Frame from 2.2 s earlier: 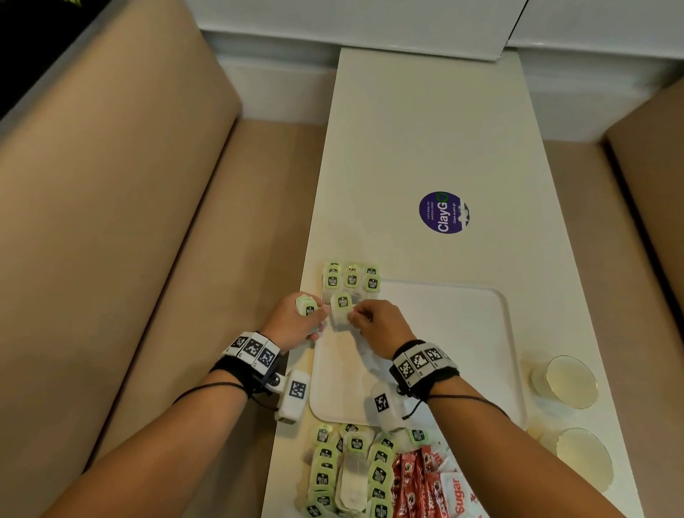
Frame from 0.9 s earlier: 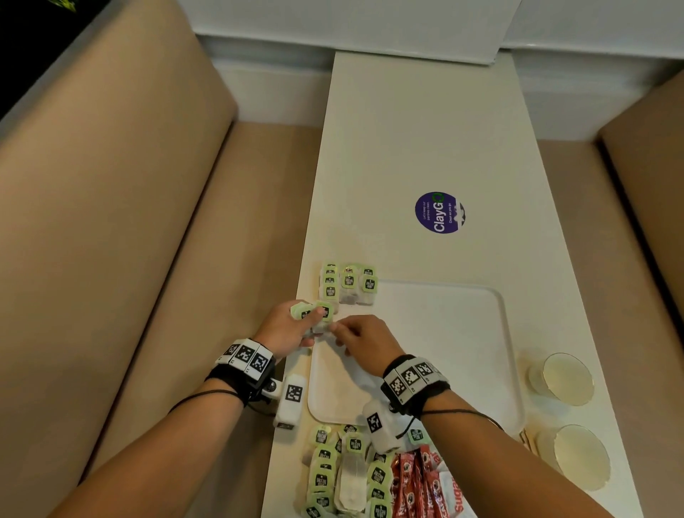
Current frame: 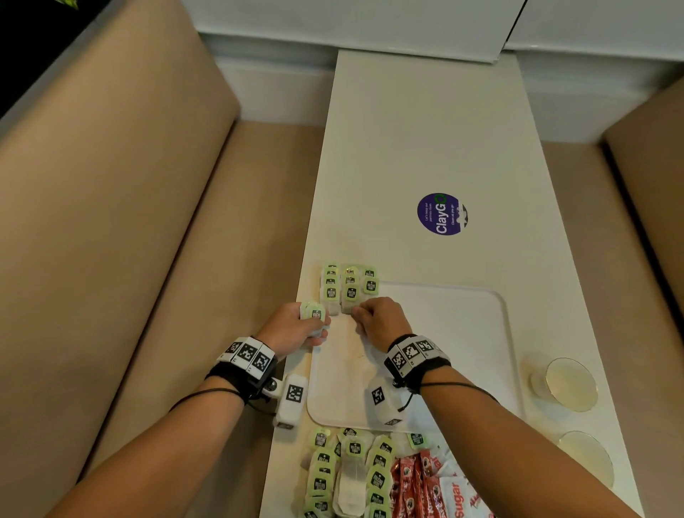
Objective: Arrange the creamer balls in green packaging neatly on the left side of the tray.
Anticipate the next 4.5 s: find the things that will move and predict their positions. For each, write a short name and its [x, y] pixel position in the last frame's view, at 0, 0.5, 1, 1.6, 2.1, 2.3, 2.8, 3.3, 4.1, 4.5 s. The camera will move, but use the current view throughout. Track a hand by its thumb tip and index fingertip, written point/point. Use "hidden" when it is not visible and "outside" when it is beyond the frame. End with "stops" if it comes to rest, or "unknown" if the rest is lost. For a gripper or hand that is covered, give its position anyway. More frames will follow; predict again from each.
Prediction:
green creamer packet: [313, 312] [325, 307] [341, 310] [370, 304] [368, 297] stops
green creamer packet: hidden [314, 302] [323, 309] [338, 308] [340, 311] [339, 311] [335, 312] [330, 308] [329, 303] [330, 302]
left hand: [321, 325]/[329, 320] [325, 315]/[330, 307] [341, 321]/[341, 308] [355, 316]/[355, 308] [345, 325]/[356, 313] [337, 325]/[350, 309] [337, 321]/[342, 315] [330, 319]/[327, 318] [322, 326]/[323, 310] [335, 325]/[329, 306]
right hand: [356, 309]/[358, 327] [351, 306]/[365, 328] [348, 321]/[345, 326] [379, 312]/[381, 330] [378, 302]/[382, 306] [371, 305]/[379, 311] [344, 312]/[349, 323] [352, 316]/[353, 321] [368, 313]/[367, 301] [366, 308]/[366, 296]

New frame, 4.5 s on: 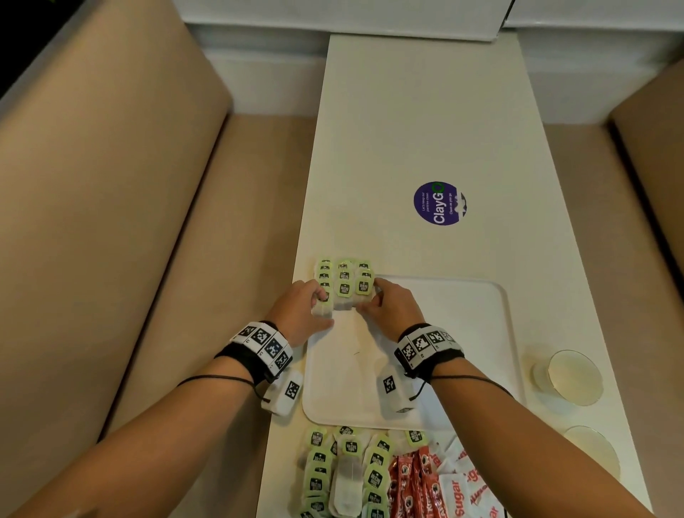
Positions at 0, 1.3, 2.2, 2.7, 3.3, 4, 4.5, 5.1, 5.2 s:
green creamer packet: hidden hidden hidden hidden hidden [384, 482] [382, 458] [353, 420] [353, 409]
left hand: [330, 321]/[323, 302] [326, 320]/[318, 305] [344, 462]/[346, 438] outside/[355, 454] [353, 486]/[355, 467] [361, 488]/[366, 472] [368, 444]/[361, 445] [352, 383]/[347, 393] [352, 382]/[351, 383]
right hand: [361, 303]/[361, 291] [367, 282]/[380, 300] [378, 430]/[383, 431] [373, 480]/[385, 442] [375, 480]/[385, 462] [391, 460]/[394, 456] [388, 441]/[392, 440] [365, 392]/[364, 394] [365, 382]/[364, 383]

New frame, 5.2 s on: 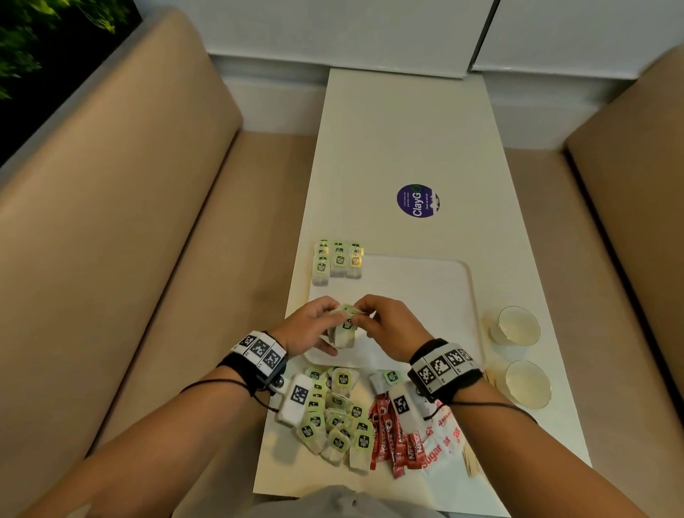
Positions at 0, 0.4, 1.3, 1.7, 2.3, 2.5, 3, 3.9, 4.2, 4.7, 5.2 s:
green creamer packet: [345, 329] [352, 307] [347, 269] [338, 269] [337, 264] stops
green creamer packet: hidden [326, 300] [319, 287] [320, 281] [325, 275] [329, 276] [341, 276] [353, 268] stops
green creamer packet: hidden hidden [306, 291] [307, 284] [308, 278] [310, 277] [317, 279] [314, 278] [318, 280] [318, 282] [324, 286]
left hand: [345, 317]/[344, 319] [348, 315]/[345, 293] [319, 297]/[321, 291] [318, 291]/[320, 284] [323, 283]/[323, 277] [326, 282]/[326, 276] [332, 276]/[332, 278] [322, 289]/[325, 281] [326, 294]/[326, 279] [326, 296]/[323, 280] [329, 294]/[330, 278]
right hand: [355, 316]/[354, 318] [346, 319]/[361, 327] [349, 282]/[359, 294] [342, 282]/[353, 289] [343, 276]/[353, 289] [341, 274]/[343, 296] [347, 285]/[351, 299] [359, 277]/[365, 278] [359, 278]/[362, 278] [355, 274]/[357, 265] [341, 281]/[340, 277]

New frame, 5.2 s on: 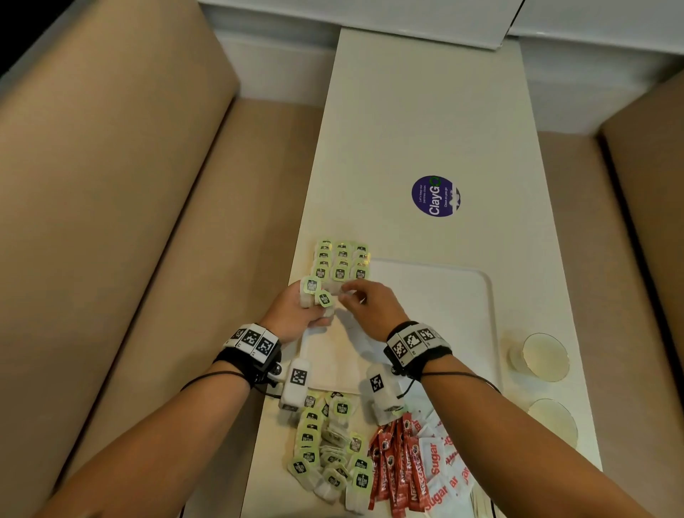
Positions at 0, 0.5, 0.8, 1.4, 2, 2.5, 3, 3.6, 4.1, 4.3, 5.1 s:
green creamer packet: [324, 299] [327, 296] [322, 296] [320, 285] stops
green creamer packet: [310, 286] [312, 291] [304, 290] [284, 287] [307, 291] [328, 288] [339, 287] stops
left hand: [330, 309]/[331, 288] [327, 307]/[330, 294] [318, 298]/[322, 289] [287, 294]/[295, 291] [303, 295]/[310, 301] [314, 290]/[315, 285] [323, 298]/[321, 266] [318, 302]/[317, 276] [324, 396]/[324, 390] [318, 423]/[330, 416] [334, 415]/[333, 410]
right hand: [343, 294]/[343, 288] [331, 302]/[335, 310] [326, 310]/[329, 320] [330, 296]/[336, 314] [326, 301]/[325, 300] [333, 301]/[338, 315] [345, 301]/[343, 317] [351, 309]/[355, 322] [342, 400]/[344, 397] [346, 415]/[346, 409] [359, 403]/[362, 412]

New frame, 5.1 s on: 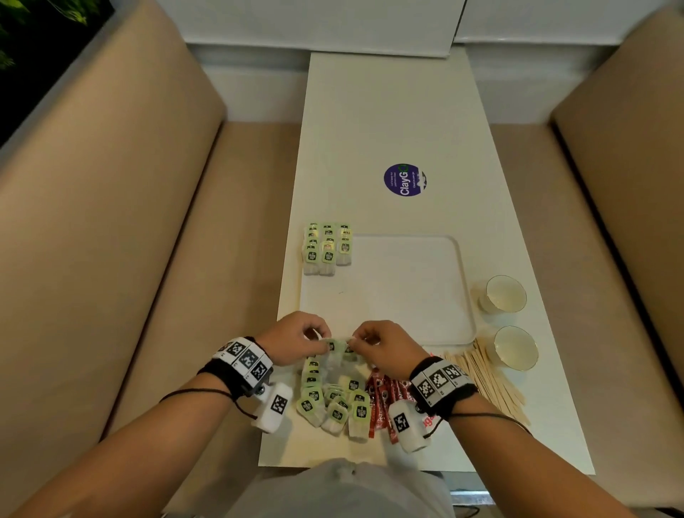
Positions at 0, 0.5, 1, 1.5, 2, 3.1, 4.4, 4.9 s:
green creamer packet: [351, 350] [344, 322] [343, 321] [336, 306] [349, 267] [343, 256] stops
green creamer packet: [332, 348] [319, 324] [319, 319] [311, 306] [315, 285] [320, 275] [319, 265] [311, 264]
left hand: [330, 349]/[329, 346] [324, 315]/[329, 312] [340, 323]/[338, 324] [332, 309]/[330, 307] [332, 290]/[327, 290] [325, 295]/[330, 280] [305, 287]/[304, 287] [282, 282]/[292, 285]
right hand: [350, 338]/[354, 347] [352, 312]/[352, 325] [348, 317]/[348, 330] [341, 319]/[341, 327] [354, 279]/[352, 291] [350, 271]/[349, 287] [326, 276]/[326, 286] [318, 279]/[315, 292]

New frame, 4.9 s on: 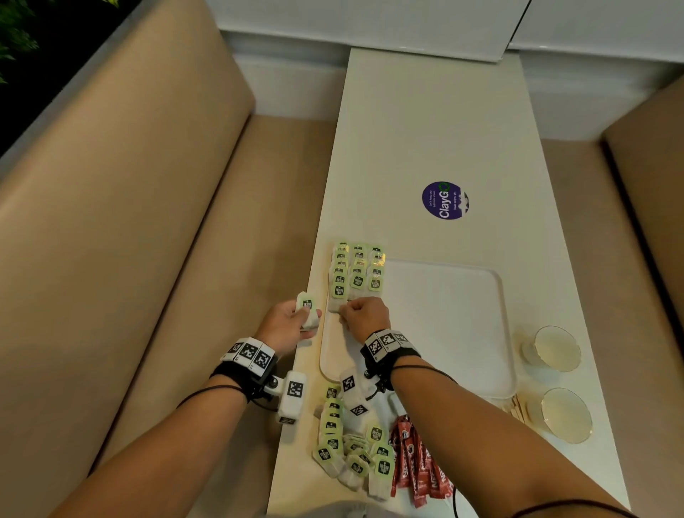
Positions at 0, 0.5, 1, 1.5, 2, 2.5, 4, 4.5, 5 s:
green creamer packet: [307, 307] [310, 303] [321, 302] [347, 301] [356, 292] stops
green creamer packet: hidden hidden [308, 303] [328, 299] [327, 301] [333, 303] [375, 297] stops
left hand: [306, 308]/[316, 313] [313, 311]/[319, 314] [319, 315]/[321, 309] [334, 310]/[337, 308] [327, 310]/[334, 306] [335, 311]/[337, 310] [356, 315]/[356, 311] [349, 327]/[352, 323] [328, 371]/[330, 368]
right hand: [344, 307]/[340, 322] [345, 304]/[342, 322] [343, 303]/[344, 320] [353, 311]/[351, 319] [358, 307]/[358, 314] [359, 303]/[364, 317] [380, 308]/[379, 325] [378, 305]/[388, 315] [379, 368]/[381, 365]

